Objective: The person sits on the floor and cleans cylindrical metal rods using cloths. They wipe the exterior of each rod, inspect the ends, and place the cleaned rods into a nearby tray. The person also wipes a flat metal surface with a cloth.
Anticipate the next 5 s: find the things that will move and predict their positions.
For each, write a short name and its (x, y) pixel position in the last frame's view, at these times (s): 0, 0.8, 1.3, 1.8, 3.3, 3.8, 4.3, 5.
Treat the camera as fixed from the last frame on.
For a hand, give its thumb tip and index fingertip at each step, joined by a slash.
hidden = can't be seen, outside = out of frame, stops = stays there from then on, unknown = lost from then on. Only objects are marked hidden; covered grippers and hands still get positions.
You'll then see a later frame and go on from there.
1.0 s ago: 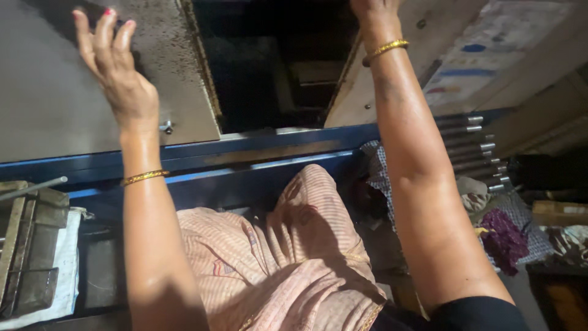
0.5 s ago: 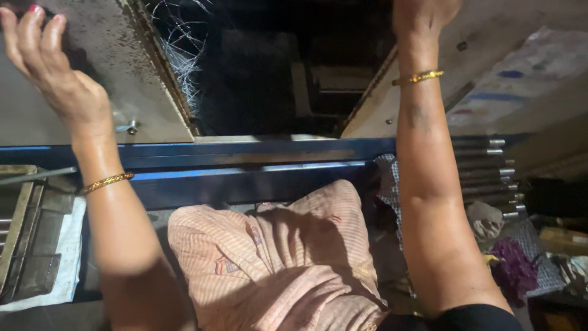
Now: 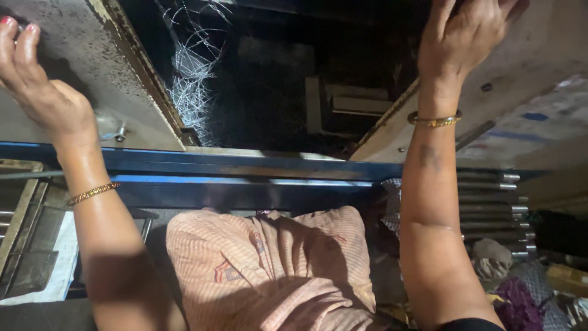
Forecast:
worn grey sliding machine door: (78, 78) (77, 72) (74, 77) (14, 67) stops
sliding machine door with paper label: (492, 97) (490, 96) (489, 102) (435, 123) stops
shiny hollow metal rod: hidden hidden hidden hidden hidden hidden outside (273, 130)
left hand: (47, 80)/(34, 30) (46, 75)/(32, 28) (43, 57)/(33, 20) (45, 54)/(35, 18) (53, 66)/(41, 25) (54, 67)/(37, 23) (52, 64)/(33, 21) (49, 59)/(32, 25)
right hand: outside outside (445, 4)/(458, 7) outside unknown

